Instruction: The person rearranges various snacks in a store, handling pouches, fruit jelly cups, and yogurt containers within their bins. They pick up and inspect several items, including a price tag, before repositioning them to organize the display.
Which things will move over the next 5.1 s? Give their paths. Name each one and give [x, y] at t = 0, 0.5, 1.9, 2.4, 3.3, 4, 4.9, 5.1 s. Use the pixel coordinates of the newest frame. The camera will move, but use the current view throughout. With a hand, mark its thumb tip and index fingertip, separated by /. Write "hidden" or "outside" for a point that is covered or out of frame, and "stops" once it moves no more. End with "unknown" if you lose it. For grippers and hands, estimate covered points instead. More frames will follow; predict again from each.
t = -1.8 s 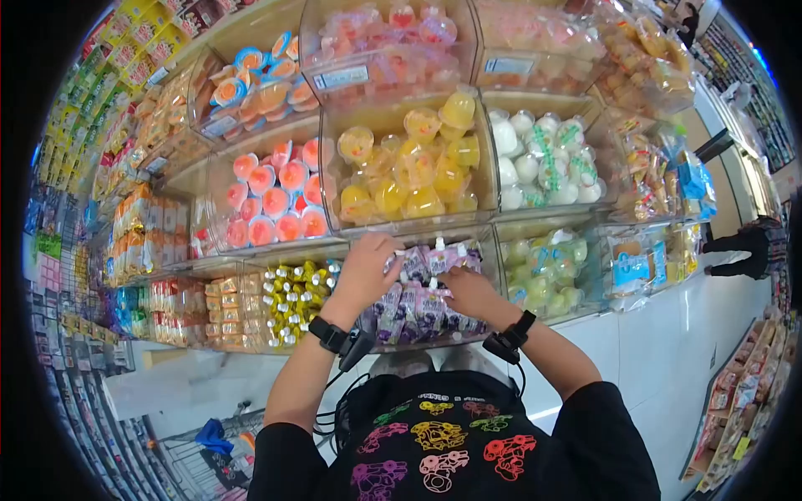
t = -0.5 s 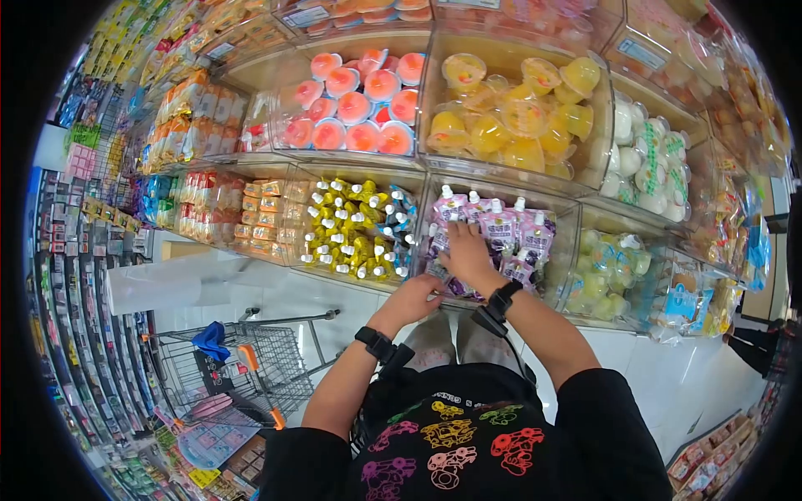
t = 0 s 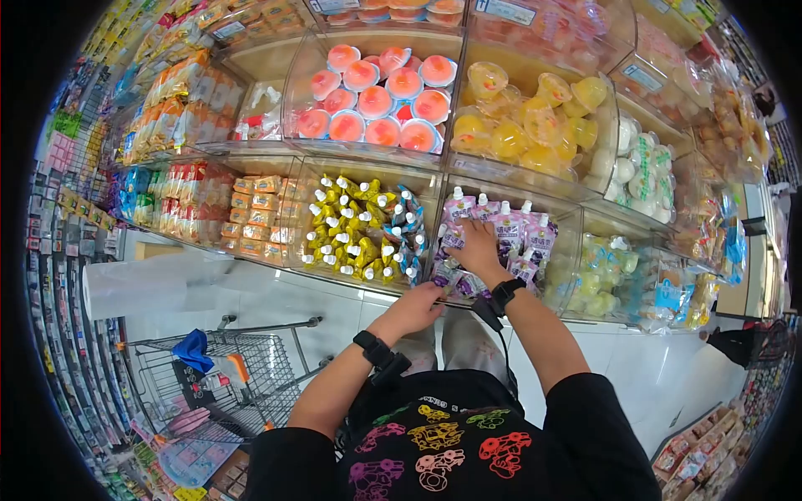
purple grape jelly pouch: hidden [470, 245] [481, 276] [491, 275] [480, 278] [485, 278] [483, 281] [481, 283]
left hand: [440, 308]/[444, 298] [449, 301]/[453, 296] [465, 276]/[454, 231] [470, 273]/[451, 227] [453, 271]/[462, 262] [461, 263]/[466, 249] [456, 273]/[463, 256] [457, 273]/[469, 263]
right hand: [452, 249]/[461, 220] [463, 236]/[473, 229] [485, 276]/[486, 257] [500, 265]/[510, 251] [489, 274]/[489, 251] [491, 273]/[498, 263] [495, 284]/[492, 269] [484, 277]/[482, 268]

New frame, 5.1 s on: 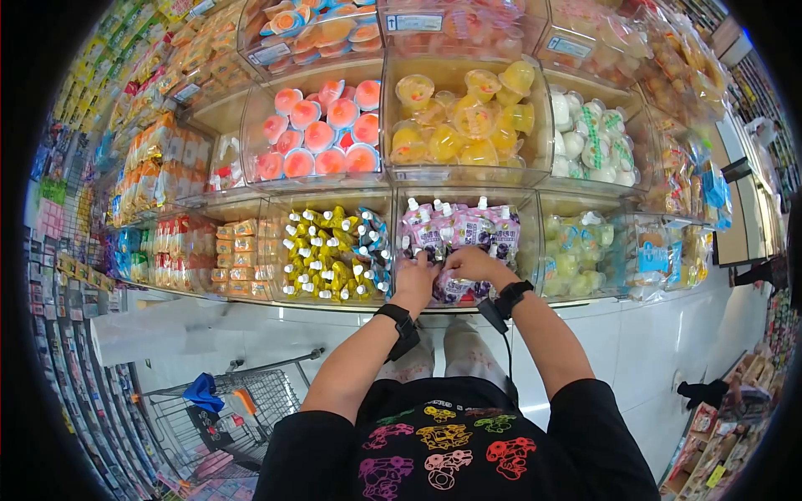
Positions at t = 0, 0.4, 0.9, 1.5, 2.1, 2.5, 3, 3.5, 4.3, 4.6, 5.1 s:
purple grape jelly pouch: hidden hidden hidden [451, 282] [451, 282] [451, 282] [451, 282] [451, 282] [462, 285] [472, 287] [476, 267]
left hand: [425, 279]/[435, 267] [427, 283]/[430, 274] [451, 292]/[467, 276] [427, 289]/[429, 279] [441, 250]/[415, 226] [439, 238]/[418, 201] [429, 241]/[426, 209] [454, 292]/[454, 263] [462, 281]/[462, 275] [470, 297]/[470, 278] [486, 281]/[481, 272]
right hand: [451, 278]/[449, 270] [456, 256]/[452, 232] [463, 245]/[482, 209] [454, 251]/[458, 232] [468, 226]/[471, 215] [472, 227]/[477, 217] [456, 221]/[460, 203] [491, 273]/[483, 251] [490, 296]/[481, 301] [500, 301]/[488, 299] [476, 245]/[491, 244]

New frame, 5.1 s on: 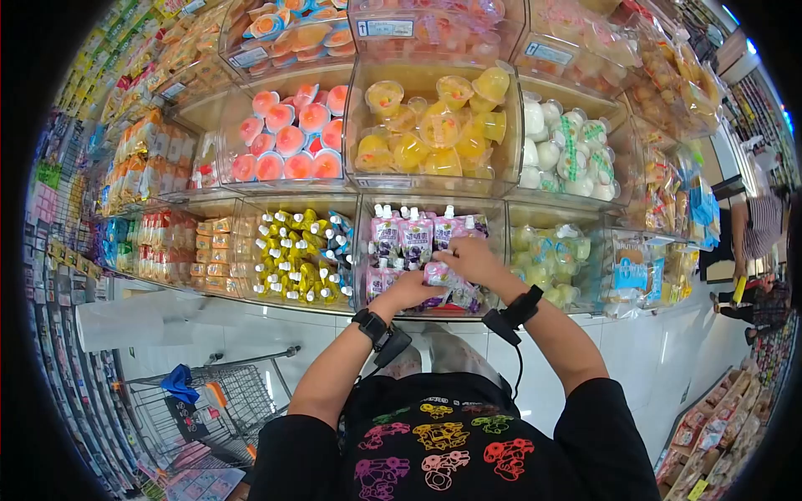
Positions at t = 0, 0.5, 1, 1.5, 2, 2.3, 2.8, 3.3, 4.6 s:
purple grape jelly pouch: [465, 292] [465, 292] [453, 291] [456, 291] [448, 291] [437, 295] [458, 308] [481, 302] [469, 288]
purple grape jelly pouch: [436, 277] [426, 286] [423, 289] [428, 289] hidden hidden hidden hidden hidden
left hand: [445, 292]/[442, 282] [433, 290]/[422, 281] [425, 289]/[416, 272] [428, 280]/[420, 271] [423, 311]/[434, 273] [420, 305]/[424, 273] [439, 282]/[435, 271] [484, 277]/[487, 282] [463, 278]/[463, 271]
right hand: [435, 255]/[452, 255] [436, 263]/[442, 266] [446, 280]/[439, 258] [454, 283]/[444, 263] [462, 296]/[466, 287] [458, 289]/[462, 292] [486, 298]/[488, 291] [473, 328]/[496, 297] [470, 308]/[472, 309]

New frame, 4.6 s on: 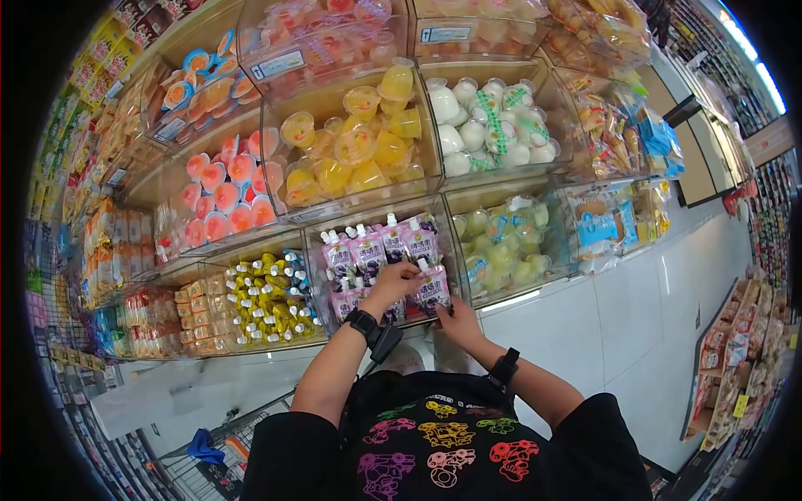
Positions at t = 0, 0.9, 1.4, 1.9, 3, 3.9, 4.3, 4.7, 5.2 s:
yellow fruit jelly cup: [355, 145] [355, 145] [355, 145] [355, 145] [313, 155] [232, 187] stops
yellow fruit jelly cup: [396, 84] [396, 84] [396, 84] [394, 84] [364, 138] hidden hidden hidden hidden
yellow fruit jelly cup: hidden hidden hidden hidden hidden [319, 129] [326, 98] stops
left hand: [421, 280]/[420, 273] [405, 278]/[399, 254] [396, 281]/[386, 251] [302, 195]/[298, 183] [330, 176]/[303, 144] [255, 194]/[214, 180] [254, 194]/[216, 182] stops
right hand: [436, 308]/[439, 307] [420, 248]/[407, 230] [434, 266]/[418, 243] [365, 127]/[357, 102] [355, 151]/[352, 111] [299, 199]/[287, 172] [318, 101]/[325, 88] [319, 189]/[293, 184] [330, 199]/[315, 197]

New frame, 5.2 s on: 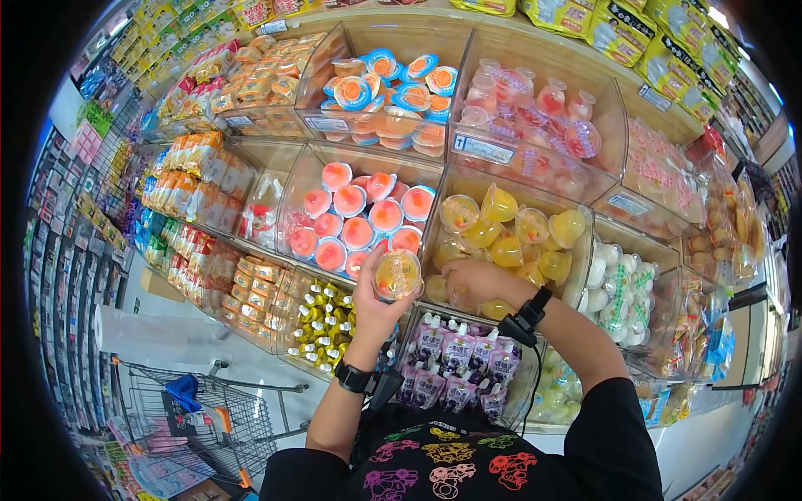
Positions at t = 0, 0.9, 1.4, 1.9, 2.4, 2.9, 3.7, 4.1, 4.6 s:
yellow fruit jelly cup: [399, 274] [455, 280] [443, 274] stops
white price tag: hidden [525, 297] [539, 304] [348, 229] [266, 189] stops
left hand: [418, 290]/[382, 246] [458, 299]/[465, 254] [460, 292]/[455, 264] [420, 260]/[417, 237] [455, 283]/[459, 272] [448, 298]/[468, 270] [450, 302]/[450, 261] [450, 300]/[447, 263] [455, 303]/[455, 264]
right hand: [462, 303]/[450, 293] [560, 302]/[564, 309] [579, 332]/[581, 334] [272, 258]/[283, 242] [468, 275]/[468, 264] [506, 305]/[512, 278] [506, 315]/[506, 289] [482, 296]/[474, 276] [474, 304]/[472, 268]

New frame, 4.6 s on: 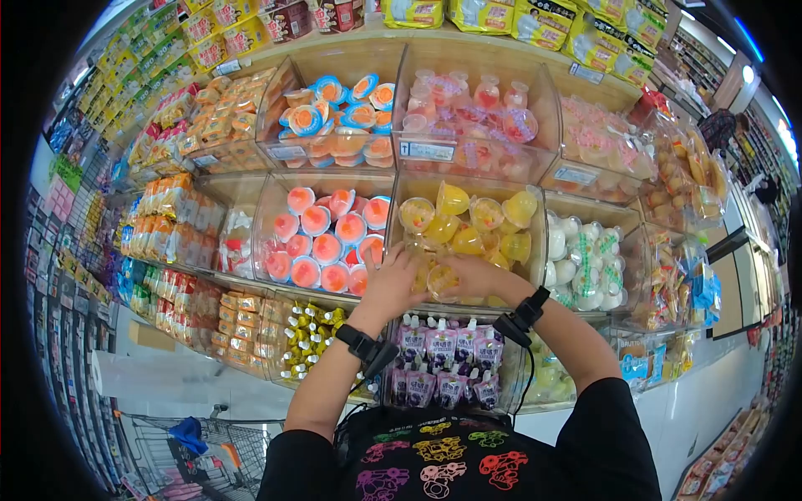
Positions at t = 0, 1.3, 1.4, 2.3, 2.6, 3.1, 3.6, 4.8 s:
left hand: [425, 295]/[418, 258] [456, 290]/[447, 261] [456, 289]/[448, 261] [463, 311]/[477, 289] [462, 311]/[476, 289] [461, 312]/[474, 288] [460, 311]/[474, 288] [459, 214]/[438, 181]
right hand: [443, 293]/[436, 261] [471, 298]/[470, 271] [468, 298]/[467, 270] [495, 275]/[490, 247] [512, 282]/[508, 243] [511, 304]/[506, 274] [512, 259]/[508, 242] [507, 234]/[513, 221]

